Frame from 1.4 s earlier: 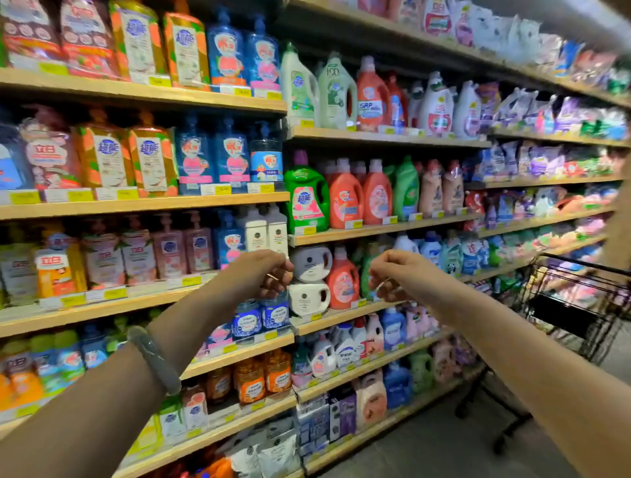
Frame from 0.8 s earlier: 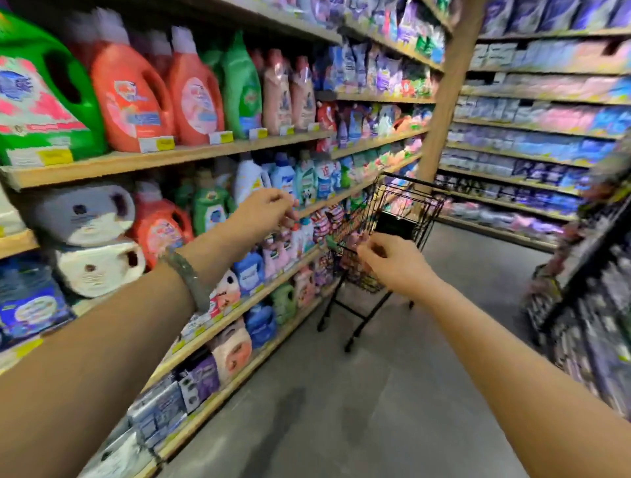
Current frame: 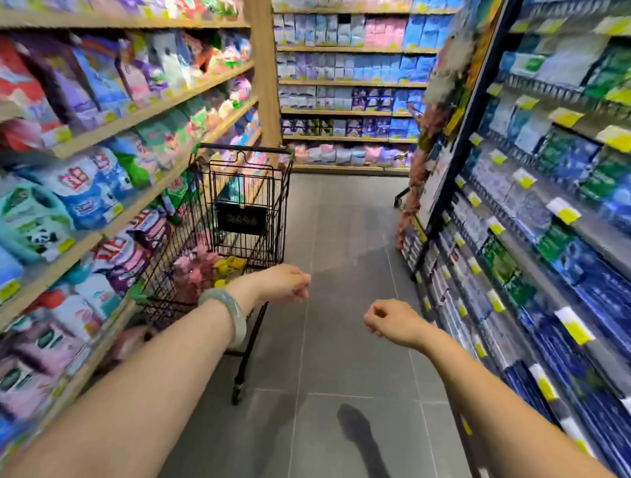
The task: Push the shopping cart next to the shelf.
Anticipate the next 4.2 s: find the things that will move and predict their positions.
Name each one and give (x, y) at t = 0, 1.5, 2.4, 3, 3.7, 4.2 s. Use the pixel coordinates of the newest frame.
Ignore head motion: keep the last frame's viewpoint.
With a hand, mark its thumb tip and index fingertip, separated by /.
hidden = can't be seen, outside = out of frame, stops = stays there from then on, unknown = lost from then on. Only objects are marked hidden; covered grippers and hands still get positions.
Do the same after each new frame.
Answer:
black wire shopping cart: (219, 251) (226, 197) (241, 202) (247, 182) (253, 185) (246, 208)
left hand: (312, 279)/(313, 291) (276, 146)/(274, 152) (260, 150)/(257, 153) (266, 141)/(275, 156) (273, 148)/(284, 162) (267, 164)/(275, 179)
right hand: (368, 318)/(371, 332) (311, 125)/(311, 126) (245, 145)/(236, 148) (250, 145)/(238, 151) (255, 152)/(247, 160) (246, 169)/(237, 178)

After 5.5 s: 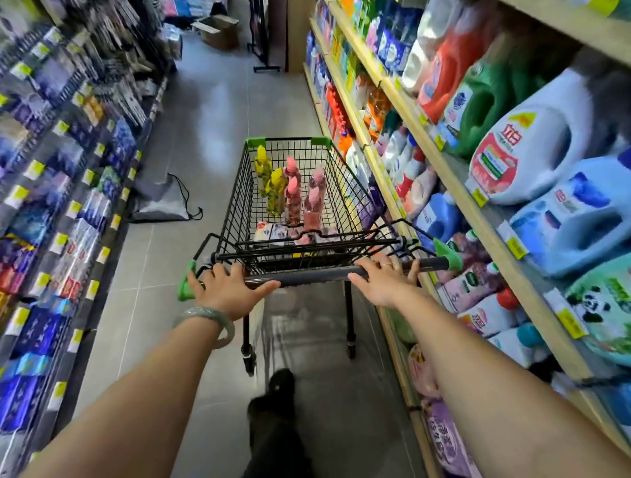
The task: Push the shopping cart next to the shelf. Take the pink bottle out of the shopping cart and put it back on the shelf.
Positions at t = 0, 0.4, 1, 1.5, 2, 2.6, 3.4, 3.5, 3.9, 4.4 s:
black wire shopping cart: (299, 212) (297, 176) (305, 146) (312, 130) (314, 129) (320, 141) stops
left hand: (276, 275)/(240, 269) (274, 194)/(247, 197) (293, 137)/(269, 148) (303, 113)/(280, 125) (302, 112)/(285, 125) (219, 70)/(216, 81) (241, 33)/(239, 40) (247, 34)/(243, 41) (279, 42)/(279, 47) (295, 73)/(299, 77)
right hand: (350, 268)/(357, 261) (336, 192)/(341, 194) (340, 138)/(346, 145) (346, 114)/(352, 123) (344, 97)/(360, 120) (288, 81)/(292, 93) (273, 74)/(273, 77) (274, 74)/(274, 78) (288, 77)/(291, 88) (292, 97)/(294, 106)

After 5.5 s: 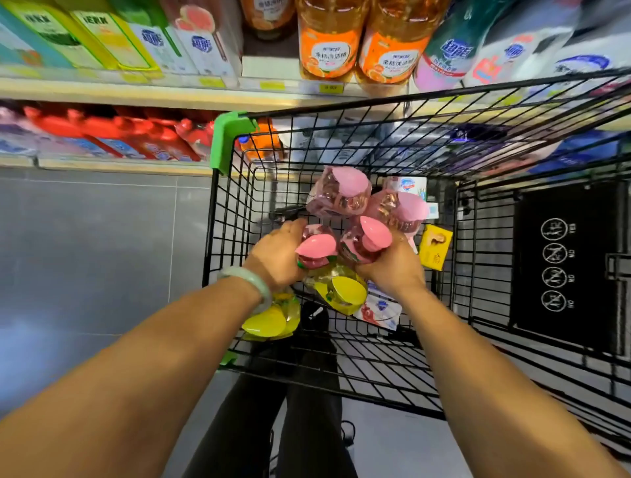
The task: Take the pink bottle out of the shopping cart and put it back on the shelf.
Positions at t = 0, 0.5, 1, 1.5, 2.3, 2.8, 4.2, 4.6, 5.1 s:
pink pump bottle with white leafy label: (315, 251) (261, 231) (25, 288) hidden hidden hidden hidden hidden hidden
pink pump bottle with white leafy label: (363, 242) (402, 232) (273, 250) hidden hidden hidden hidden hidden hidden
left hand: (324, 266)/(307, 229) (288, 241)/(266, 195) outside unknown
right hand: (343, 264)/(368, 233) (392, 242)/(428, 187) (171, 369)/(284, 130) unknown

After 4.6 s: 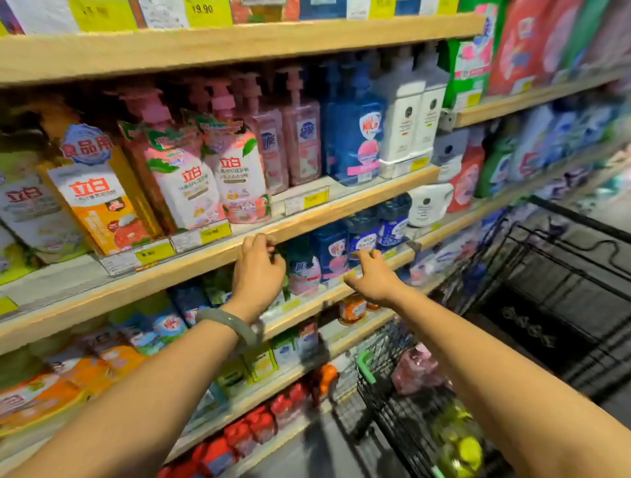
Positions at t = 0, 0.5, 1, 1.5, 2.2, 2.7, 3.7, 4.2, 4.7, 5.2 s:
clear pink pump bottle with blue logo: (414, 370) (414, 370) (414, 370) (414, 370) (424, 368) (425, 334) (354, 154) (294, 132) (285, 137) (281, 139)
clear pink pump bottle with blue logo: (452, 361) (452, 361) (452, 361) (452, 361) (451, 358) (476, 322) (438, 168) (354, 120) (338, 129) (329, 134)
left hand: (274, 254)/(273, 242) (424, 360)/(417, 367) (450, 339)/(450, 349) (435, 370)/(429, 375) (434, 377)/(414, 354) (453, 328)/(419, 316) (394, 160)/(341, 130) (326, 133)/(274, 109) (314, 131)/(263, 117) (309, 128)/(249, 119)
right hand: (343, 278)/(350, 259) (509, 402)/(521, 417) (542, 361)/(548, 365) (500, 368)/(492, 359) (450, 372)/(450, 349) (475, 323)/(482, 308) (440, 168)/(442, 136) (353, 124)/(369, 91) (330, 132)/(349, 92) (321, 137)/(339, 95)

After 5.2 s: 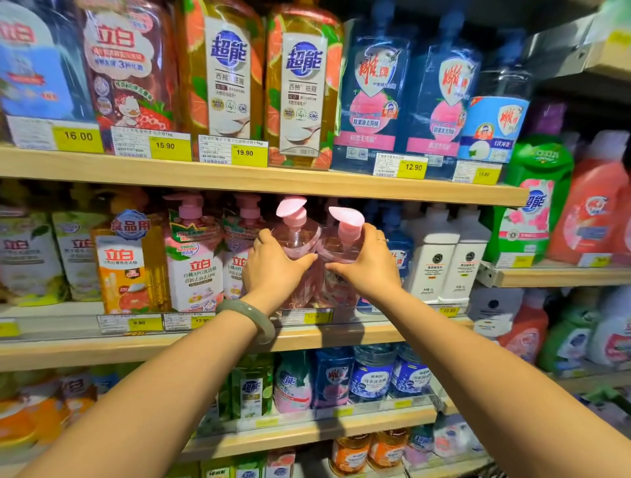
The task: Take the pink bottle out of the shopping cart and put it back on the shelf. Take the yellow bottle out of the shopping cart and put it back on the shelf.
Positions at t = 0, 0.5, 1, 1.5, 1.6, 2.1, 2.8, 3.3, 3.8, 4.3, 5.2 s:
clear pink pump bottle with blue logo: (295, 251) (300, 252) (303, 251) (297, 260) (298, 257) (299, 258) (298, 270) stops
left hand: (315, 252)/(267, 230) (315, 256)/(279, 232) (316, 241)/(288, 233) (306, 262)/(280, 232) (303, 266)/(285, 232) (305, 265)/(293, 230) (359, 434)/(358, 437) outside outside outside outside
right hand: (325, 263)/(355, 229) (334, 252)/(363, 239) (342, 266)/(361, 239) (369, 329)/(370, 273) (378, 336)/(375, 281) (378, 350)/(373, 303) (441, 468)/(441, 438) outside outside outside outside

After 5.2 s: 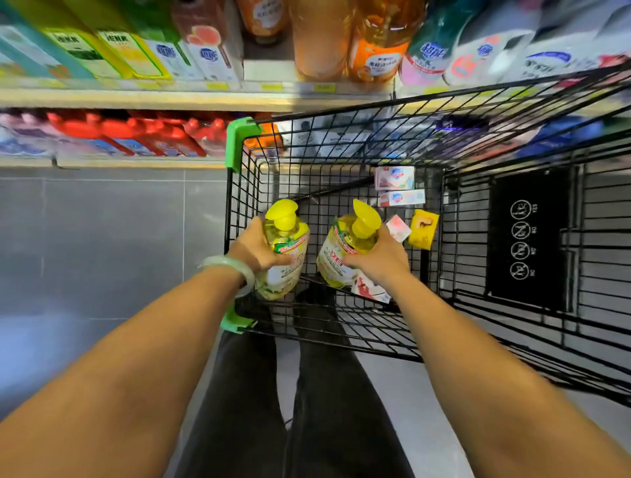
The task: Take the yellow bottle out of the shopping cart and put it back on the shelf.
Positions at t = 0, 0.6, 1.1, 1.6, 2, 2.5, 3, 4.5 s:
yellow pump bottle: (282, 251) (101, 241) outside hidden hidden hidden hidden hidden
yellow pump bottle: (347, 248) (227, 227) outside hidden hidden hidden hidden hidden
left hand: (298, 264)/(273, 228) (145, 252)/(126, 162) outside unknown
right hand: (342, 258)/(365, 235) (177, 240)/(262, 177) outside unknown

